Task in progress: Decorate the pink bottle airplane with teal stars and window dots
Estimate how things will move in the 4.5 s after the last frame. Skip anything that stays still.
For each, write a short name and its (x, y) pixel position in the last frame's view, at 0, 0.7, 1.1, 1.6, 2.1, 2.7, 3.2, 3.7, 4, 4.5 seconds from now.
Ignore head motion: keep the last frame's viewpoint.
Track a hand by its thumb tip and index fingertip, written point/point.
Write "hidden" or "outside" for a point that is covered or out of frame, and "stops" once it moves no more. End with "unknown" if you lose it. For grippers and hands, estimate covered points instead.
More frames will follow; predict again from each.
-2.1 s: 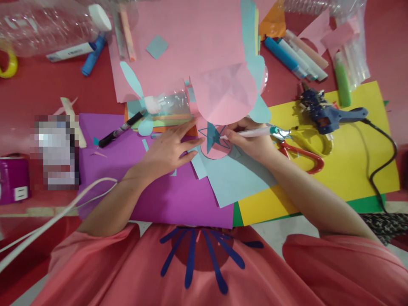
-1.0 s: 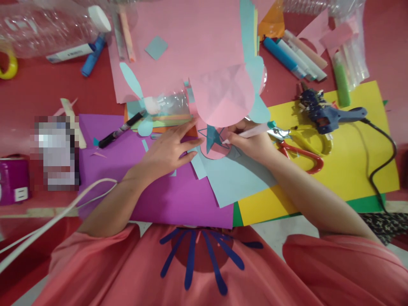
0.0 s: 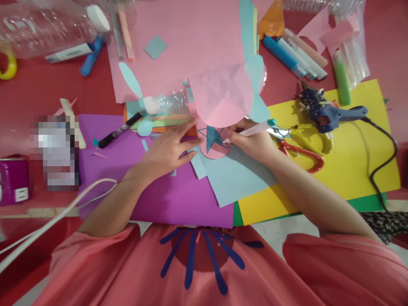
right hand: (228, 137)/(235, 140) (225, 131)/(233, 137) (229, 138)/(236, 142) (228, 133)/(235, 138) (231, 138)/(238, 142) (224, 131)/(236, 139) (230, 139)/(243, 141) (228, 138)/(241, 141) (231, 135)/(238, 140) (232, 138)/(244, 141)

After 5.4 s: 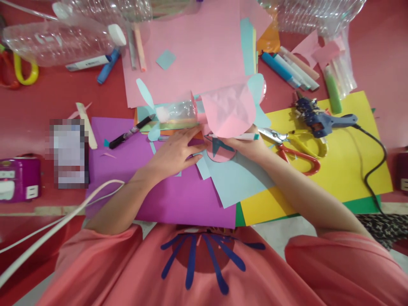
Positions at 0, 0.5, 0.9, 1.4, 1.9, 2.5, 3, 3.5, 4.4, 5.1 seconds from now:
white marker with teal end: (237, 136) (235, 137) (236, 137) (237, 137) (238, 137) (240, 137) (242, 137) (244, 136) (248, 134) (254, 136)
right hand: (217, 138)/(229, 140) (215, 139)/(226, 143) (218, 139)/(227, 140) (217, 139)/(228, 140) (219, 139)/(230, 140) (220, 139)/(231, 139) (221, 139)/(234, 139) (221, 140)/(234, 141) (222, 132)/(239, 139) (227, 133)/(234, 139)

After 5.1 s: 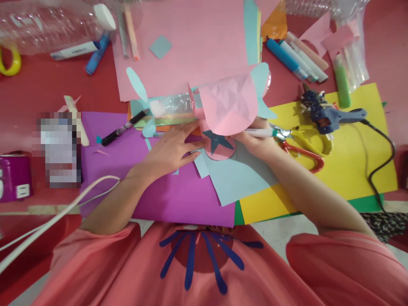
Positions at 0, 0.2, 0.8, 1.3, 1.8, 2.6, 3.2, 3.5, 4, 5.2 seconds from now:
white marker with teal end: (256, 133) (296, 110) (269, 122) (255, 127) stops
left hand: (198, 152)/(205, 146) (198, 151)/(204, 147) (193, 150)/(198, 149) stops
right hand: (228, 129)/(235, 136) (249, 90)/(232, 109) (243, 115)/(238, 127) (227, 126)/(233, 135) (225, 130)/(238, 139) (226, 129)/(239, 138) (229, 128)/(238, 137) stops

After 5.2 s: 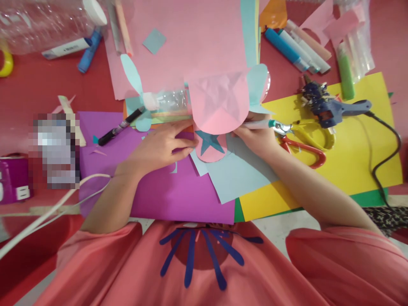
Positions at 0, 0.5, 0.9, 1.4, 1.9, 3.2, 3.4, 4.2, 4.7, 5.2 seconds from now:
white marker with teal end: (255, 124) (258, 124) (258, 124) (257, 123) (257, 123) (259, 122) (259, 123) (260, 123) (258, 156) (257, 65)
right hand: (228, 124)/(235, 133) (230, 123)/(233, 132) (234, 123)/(235, 133) (232, 123)/(236, 133) (233, 123)/(235, 134) (231, 120)/(236, 130) (235, 119)/(236, 130) (235, 120)/(237, 130) (235, 166)/(229, 150) (230, 81)/(225, 70)

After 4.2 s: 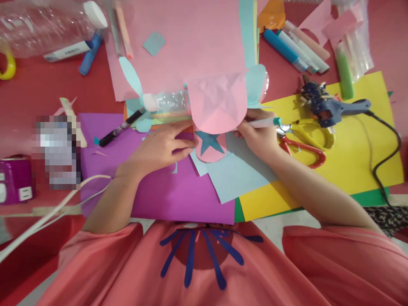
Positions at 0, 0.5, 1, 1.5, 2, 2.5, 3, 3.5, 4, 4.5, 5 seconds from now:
white marker with teal end: (259, 123) (257, 156) (255, 66) (273, 55) (235, 105) (286, 121) (311, 118) (318, 62) (231, 141) (249, 113) (241, 121)
pink bottle airplane: (203, 100) (203, 101) (204, 94) (213, 63) (192, 81) (192, 78) (198, 88) (202, 97) (209, 104) (211, 112) (211, 112)
left hand: (191, 147)/(196, 148) (191, 148)/(197, 148) (191, 147)/(195, 146) (185, 141)/(193, 137) (192, 139)/(175, 101) (190, 129)/(172, 97) unknown
right hand: (235, 120)/(236, 130) (234, 166)/(228, 150) (228, 81)/(224, 71) (245, 65)/(263, 56) (204, 121)/(222, 97) (259, 120)/(272, 112) (303, 114)/(280, 96) (295, 43)/(274, 51) (210, 145)/(197, 137) (219, 111)/(218, 113) (211, 119)/(218, 125)

